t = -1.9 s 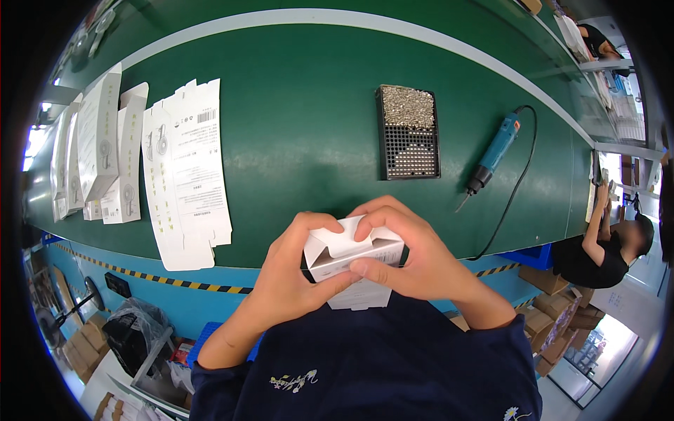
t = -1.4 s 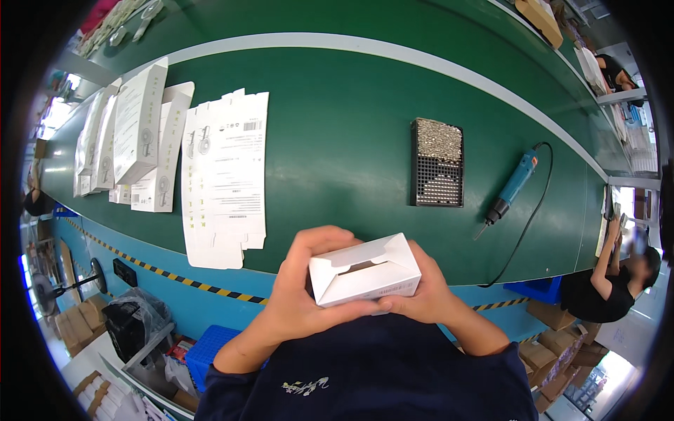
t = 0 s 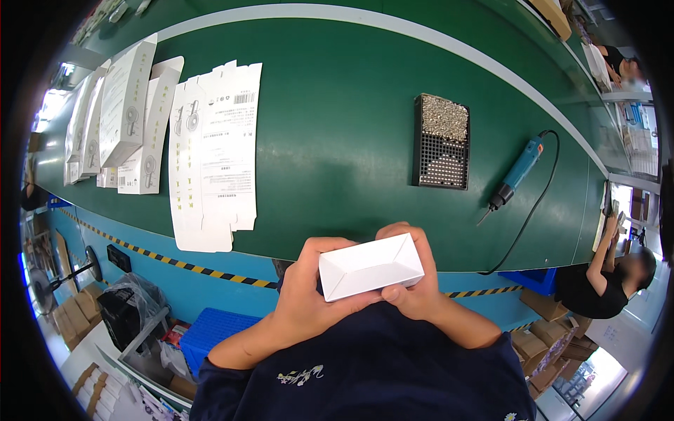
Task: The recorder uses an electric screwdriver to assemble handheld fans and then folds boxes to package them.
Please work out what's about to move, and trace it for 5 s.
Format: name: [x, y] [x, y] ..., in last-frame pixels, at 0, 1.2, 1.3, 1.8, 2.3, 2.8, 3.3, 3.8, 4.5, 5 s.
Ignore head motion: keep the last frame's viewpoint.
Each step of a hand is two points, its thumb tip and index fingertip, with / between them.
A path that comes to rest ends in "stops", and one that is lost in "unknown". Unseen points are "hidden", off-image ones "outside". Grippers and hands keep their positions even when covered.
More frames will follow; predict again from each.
white cardboard fan box (first): [370, 267] [70, 107] [81, 107] [87, 104] stops
white cardboard fan box (second): [215, 156] [215, 156] [215, 156] [216, 150] [236, 143] [341, 251] [386, 227] [378, 245] [397, 256] [402, 258]
left hand: [376, 295]/[347, 246] [68, 135]/[55, 122] [77, 129]/[66, 119] [249, 172]/[206, 134] [228, 178]/[193, 139] [312, 181]/[319, 195] [410, 276]/[388, 179] [352, 225]/[351, 187] [375, 242]/[368, 205] [375, 255]/[372, 233]
right hand: [377, 299]/[385, 237] [385, 167]/[368, 169] [381, 179]/[367, 181] [305, 162]/[305, 143] [254, 151]/[252, 147] [351, 304]/[358, 243] [384, 243]/[419, 179] [384, 254]/[403, 210] [420, 245]/[425, 222] [419, 243]/[425, 228]

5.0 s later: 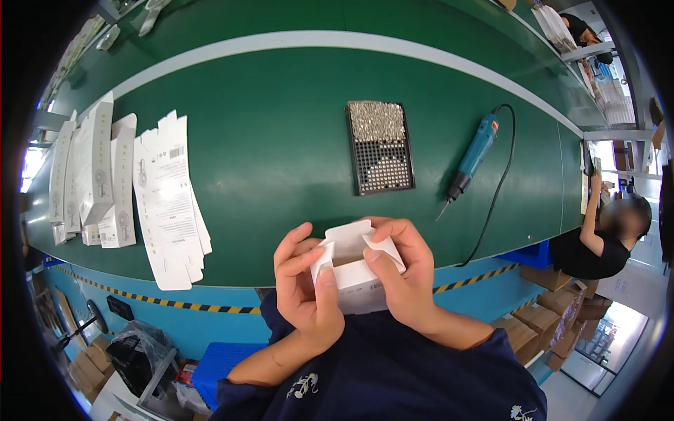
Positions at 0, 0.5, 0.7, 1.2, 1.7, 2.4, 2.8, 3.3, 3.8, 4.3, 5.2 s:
white cardboard fan box (second): [356, 268] [360, 281] [361, 284] [357, 290] [360, 289] [355, 271] [356, 272] [356, 271] [360, 269] [357, 274] [317, 285]
left hand: [325, 270]/[317, 250] [334, 261]/[349, 249] [336, 273]/[353, 275] [336, 273]/[348, 270] [337, 279]/[346, 256] [335, 247]/[355, 239] [335, 237]/[352, 227] [338, 238]/[352, 225] [323, 262]/[340, 241] [354, 291]/[343, 264] [280, 330]/[307, 275]
right hand: [369, 252]/[373, 236] [382, 255]/[359, 247] [386, 265]/[365, 271] [359, 320]/[356, 262] [356, 318]/[355, 248] [346, 298]/[358, 217] [344, 286]/[366, 222] [361, 281]/[356, 221] [366, 278]/[364, 246] [364, 286]/[366, 264] [333, 292]/[319, 255]

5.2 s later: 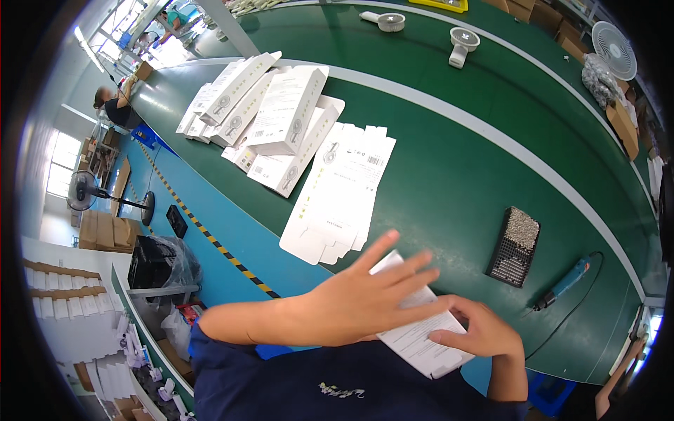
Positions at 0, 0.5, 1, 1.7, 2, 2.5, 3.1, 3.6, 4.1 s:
white cardboard fan box (second): [421, 321] [270, 86] stops
white handheld fan (first): [384, 21] [384, 21] [384, 21] [404, 37] [419, 32] [460, 57] [472, 95] [431, 213] [430, 218]
white handheld fan (second): [461, 45] [461, 45] [461, 45] [461, 45] [461, 45] [461, 45] [512, 109] [507, 238] [482, 236]
left hand: [379, 338]/[444, 306] [264, 116]/[241, 80] [411, 61]/[407, 29] [393, 35]/[401, 26] [427, 35]/[421, 41] [490, 71]/[470, 67] [497, 139]/[478, 121] [451, 272]/[441, 250] [430, 275]/[429, 232]
right hand: [435, 331]/[436, 301] [468, 298]/[461, 289] [432, 332]/[451, 313] [446, 326]/[454, 318] [446, 323]/[452, 315] [441, 313]/[445, 307] [463, 299]/[469, 286] [489, 245]/[481, 230] [460, 272]/[495, 248]

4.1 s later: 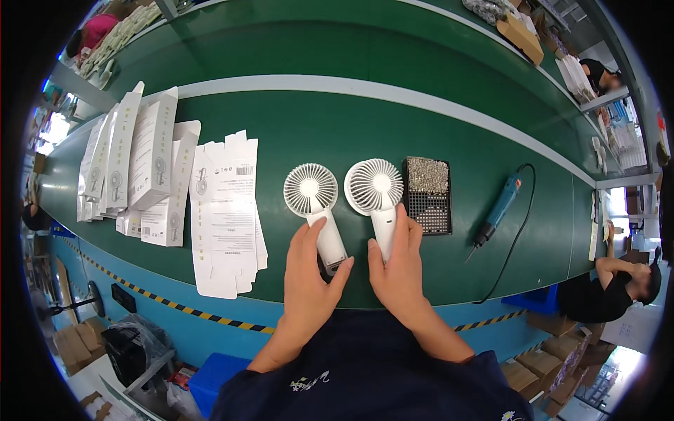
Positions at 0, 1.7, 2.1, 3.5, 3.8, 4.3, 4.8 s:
white handheld fan (first): [317, 208] [333, 194] stops
teal corded electric screwdriver: [498, 209] [540, 201] [522, 196] [516, 254] [508, 259] [497, 265] [527, 192]
left hand: [345, 261]/[323, 221] [378, 266]/[390, 231] [379, 268]/[392, 230] [391, 259]/[400, 219] unknown
right hand: [376, 244]/[403, 206] [545, 233]/[523, 164] [534, 230]/[504, 164] [535, 292]/[519, 216] [520, 300]/[506, 219] [503, 303]/[482, 225] [541, 223]/[514, 156]

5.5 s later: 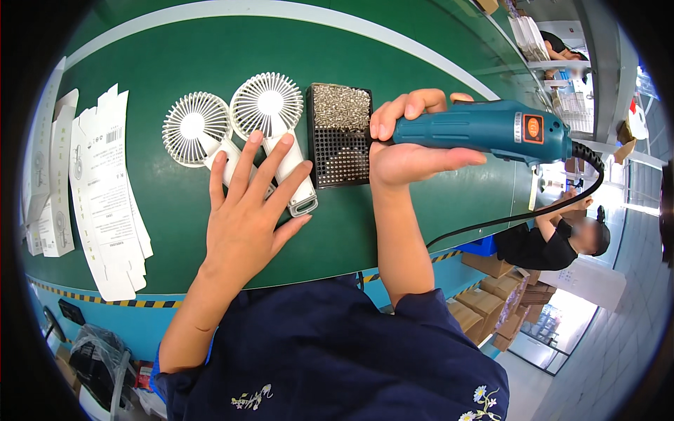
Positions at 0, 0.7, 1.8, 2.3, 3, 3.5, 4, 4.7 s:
teal corded electric screwdriver: [476, 131] [490, 189] [496, 158] [477, 119] [489, 216] [417, 219] [459, 231] [477, 123]
right hand: [492, 170]/[454, 82] [516, 238]/[502, 141] [513, 199]/[494, 109] [498, 155]/[453, 84] [522, 266]/[509, 156] [442, 279]/[377, 140] [482, 280]/[450, 148] [495, 162]/[451, 83]

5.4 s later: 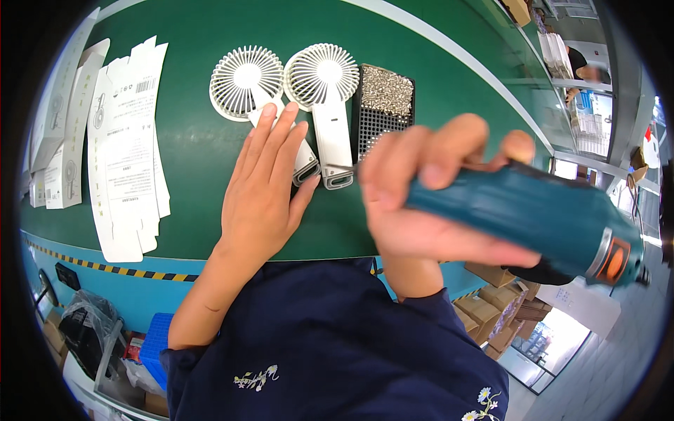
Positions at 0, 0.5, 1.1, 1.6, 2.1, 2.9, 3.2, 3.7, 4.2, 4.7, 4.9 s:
white handheld fan (first): [260, 102] [260, 102] [260, 102] [260, 102] [225, 94] [238, 105] [271, 106] [311, 117] [437, 104] [511, 138] [498, 145]
white handheld fan (second): [327, 102] [327, 102] [327, 102] [327, 102] [311, 106] [352, 113] [361, 116] [402, 135] [490, 147] [536, 185] [523, 185]
teal corded electric screwdriver: [516, 214] [442, 216] [507, 129] [470, 133] [468, 139] stops
left hand: [305, 177]/[301, 126] [307, 178]/[294, 114] [305, 177]/[292, 114] [302, 175]/[298, 143] [238, 133]/[205, 100] [243, 139]/[245, 139] [278, 143]/[276, 136] [312, 159]/[303, 150] [432, 137]/[420, 127] [508, 158]/[497, 147] [497, 159]/[486, 152]
right hand: [537, 266]/[532, 145] [439, 243]/[406, 130] [534, 140]/[495, 116] [458, 154]/[476, 145] [313, 137]/[341, 110] [324, 147]/[343, 124] [336, 144]/[343, 126] [368, 155]/[385, 145] [465, 151]/[467, 148] [522, 180]/[519, 184] [510, 178]/[510, 186]

